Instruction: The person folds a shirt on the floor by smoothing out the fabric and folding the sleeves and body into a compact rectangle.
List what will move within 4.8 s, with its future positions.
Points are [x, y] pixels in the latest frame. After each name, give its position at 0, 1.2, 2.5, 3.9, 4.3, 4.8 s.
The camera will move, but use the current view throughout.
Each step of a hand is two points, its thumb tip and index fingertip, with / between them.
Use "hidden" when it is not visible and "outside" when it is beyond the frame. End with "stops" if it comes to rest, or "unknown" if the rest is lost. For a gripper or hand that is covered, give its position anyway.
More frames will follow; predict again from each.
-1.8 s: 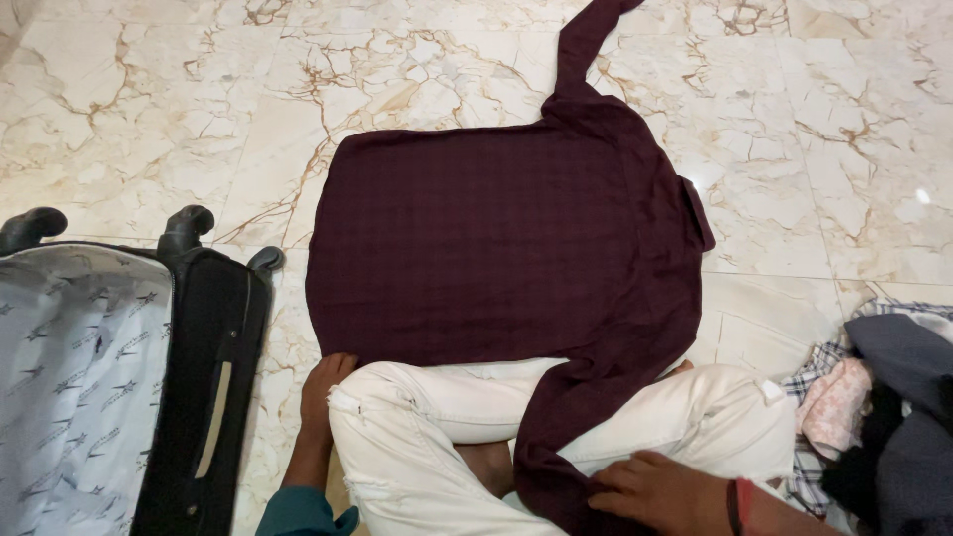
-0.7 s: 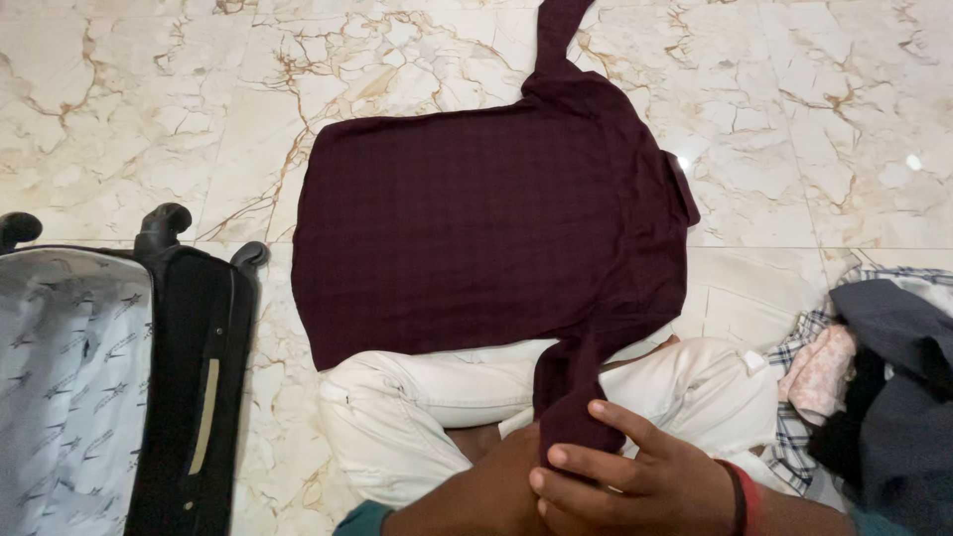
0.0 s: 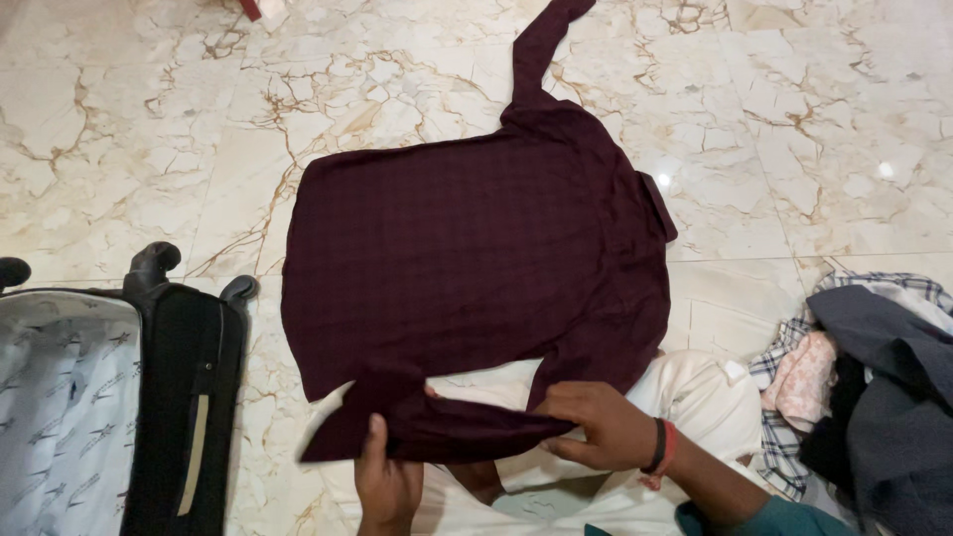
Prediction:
maroon long-sleeved shirt: [476, 261] [480, 240] [472, 246] [476, 249] [474, 238] [468, 235]
left hand: [387, 414]/[399, 378] [559, 438]/[553, 419] [570, 455]/[575, 382] [333, 384]/[333, 373] [315, 369]/[319, 357] [292, 356]/[297, 346]
right hand: [552, 447]/[538, 425] [595, 501]/[556, 365] [586, 447]/[564, 398] [663, 339]/[643, 317] [749, 332]/[734, 303] [790, 315]/[777, 298]

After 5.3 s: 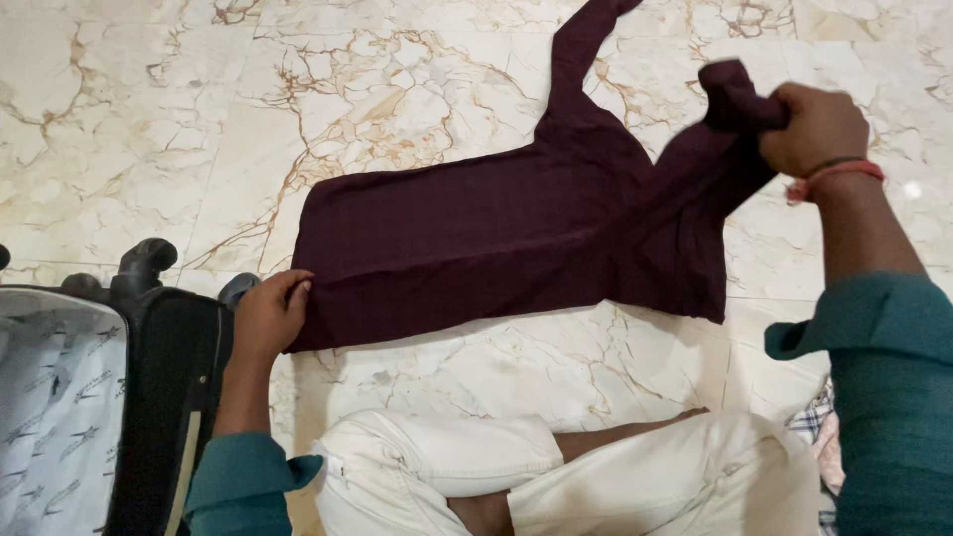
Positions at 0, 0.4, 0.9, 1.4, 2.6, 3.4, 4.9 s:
maroon long-sleeved shirt: [509, 238] [498, 234] [490, 239] [499, 244] [496, 251] [497, 243] [496, 239]
left hand: [308, 281]/[309, 270] [321, 296]/[293, 270] [443, 298]/[423, 255] [496, 321]/[506, 305] [488, 320]/[476, 284] [281, 290]/[279, 218] [266, 291]/[266, 295]
right hand: [771, 134]/[772, 114] [705, 126]/[702, 117] [624, 248]/[607, 219] [552, 329]/[539, 292] [534, 335]/[521, 306] [644, 264]/[648, 263] [686, 264]/[682, 243]

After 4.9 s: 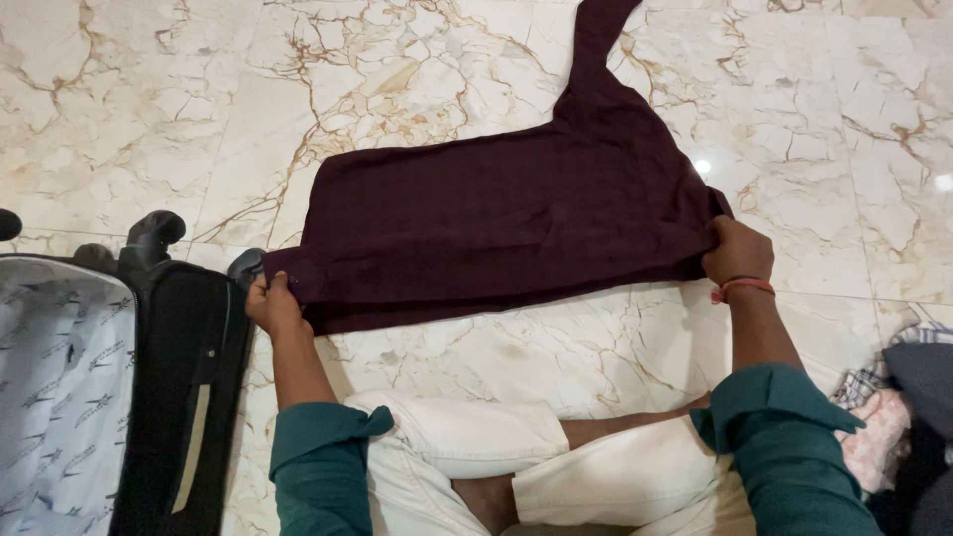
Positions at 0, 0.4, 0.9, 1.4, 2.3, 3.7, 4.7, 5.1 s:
left hand: [281, 272]/[281, 276] [277, 279]/[276, 279] [341, 251]/[328, 236] [557, 209]/[547, 211] [321, 280]/[280, 281] [385, 273]/[364, 238] [420, 261]/[391, 231] [472, 283]/[467, 241]
right hand: [712, 253]/[708, 231] [699, 268]/[702, 248] [686, 268]/[676, 246] [688, 266]/[674, 261] [554, 271]/[546, 236] [546, 253]/[559, 220] [565, 256]/[582, 222] [466, 283]/[473, 248]

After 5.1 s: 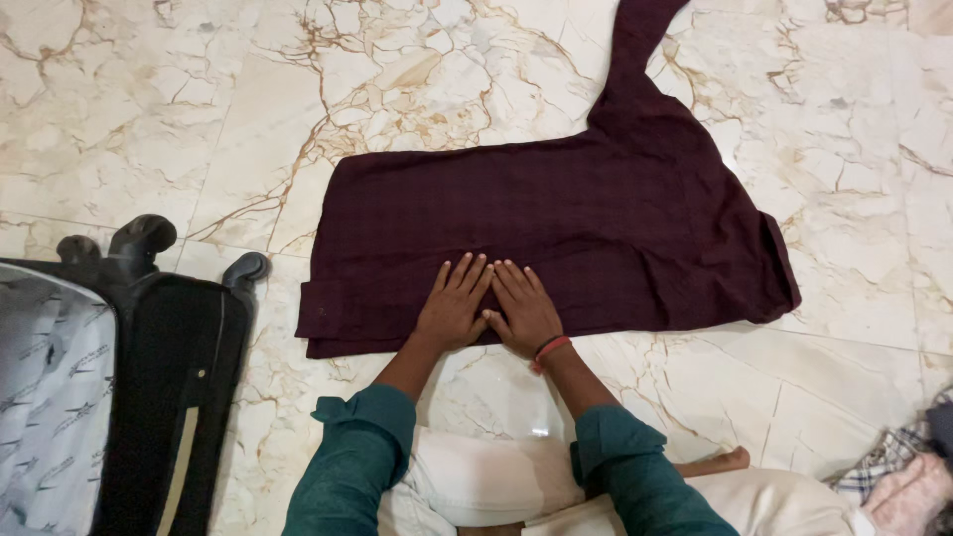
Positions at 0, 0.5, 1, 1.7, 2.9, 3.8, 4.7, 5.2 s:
maroon long-sleeved shirt: [543, 238] [548, 238] [551, 240] [557, 238] [557, 270] [551, 282] [554, 290] [558, 318]
left hand: [491, 308]/[488, 262] [388, 309]/[369, 269] [368, 305]/[334, 275] [377, 206]/[357, 176] [381, 260]/[379, 246] [386, 338]/[382, 324] [358, 349]/[363, 336] [505, 393]/[500, 325]
right hand: [485, 310]/[494, 271] [626, 274]/[656, 240] [630, 280]/[661, 246] [687, 168]/[698, 162] [785, 216]/[778, 209] [643, 203]/[655, 196] [639, 321]/[670, 289] [648, 424]/[673, 408]

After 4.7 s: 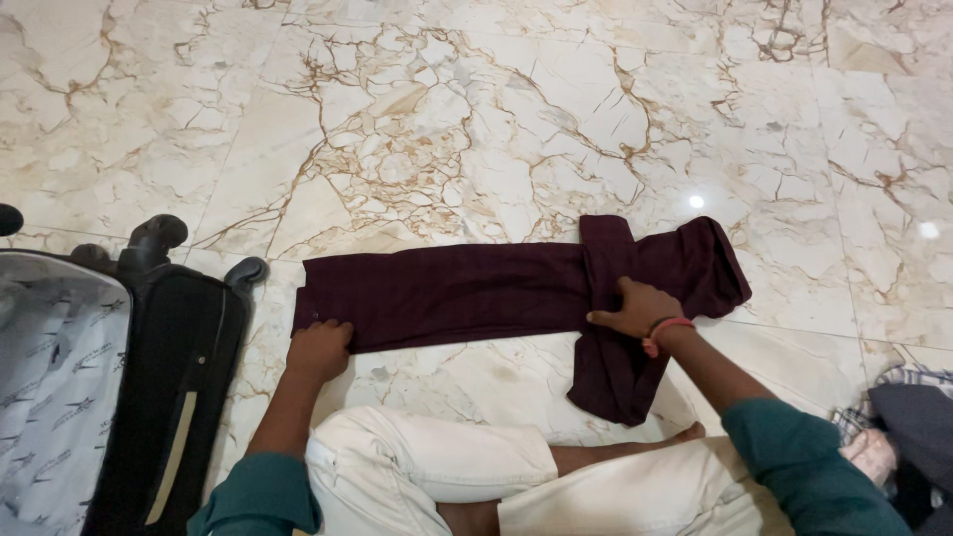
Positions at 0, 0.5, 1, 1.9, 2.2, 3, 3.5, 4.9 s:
left hand: [341, 349]/[345, 338] [475, 365]/[470, 302] [487, 496]/[482, 480] [412, 446]/[409, 431] [410, 416]/[409, 399] [372, 292]/[369, 283] [509, 352]/[510, 324] [483, 263]/[462, 225]
right hand: [596, 314]/[623, 288] [597, 382]/[617, 366] [595, 473]/[578, 453] [607, 402]/[592, 385] [644, 376]/[632, 356] [680, 288]/[667, 283] [630, 274]/[621, 260] [571, 252]/[606, 220]

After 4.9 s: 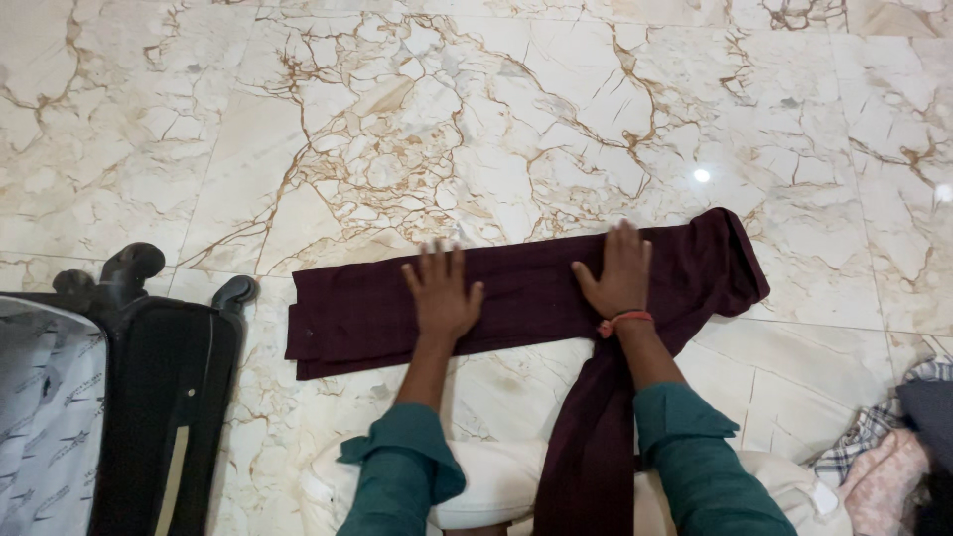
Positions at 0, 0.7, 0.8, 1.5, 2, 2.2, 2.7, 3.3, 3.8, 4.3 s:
left hand: [480, 281]/[454, 241] [440, 286]/[396, 258] [437, 288]/[384, 260] [525, 299]/[500, 253] [503, 276]/[495, 261] [508, 282]/[497, 259] [511, 288]/[501, 263] [529, 315]/[513, 276] [501, 305]/[468, 263] [488, 296]/[460, 262]
right hand: [577, 264]/[615, 226] [575, 273]/[605, 238] [587, 270]/[620, 238] [531, 294]/[549, 256] [520, 351]/[524, 347] [521, 343]/[525, 331] [522, 331]/[530, 328] [534, 307]/[525, 279] [526, 316]/[508, 294] [535, 300]/[545, 265]

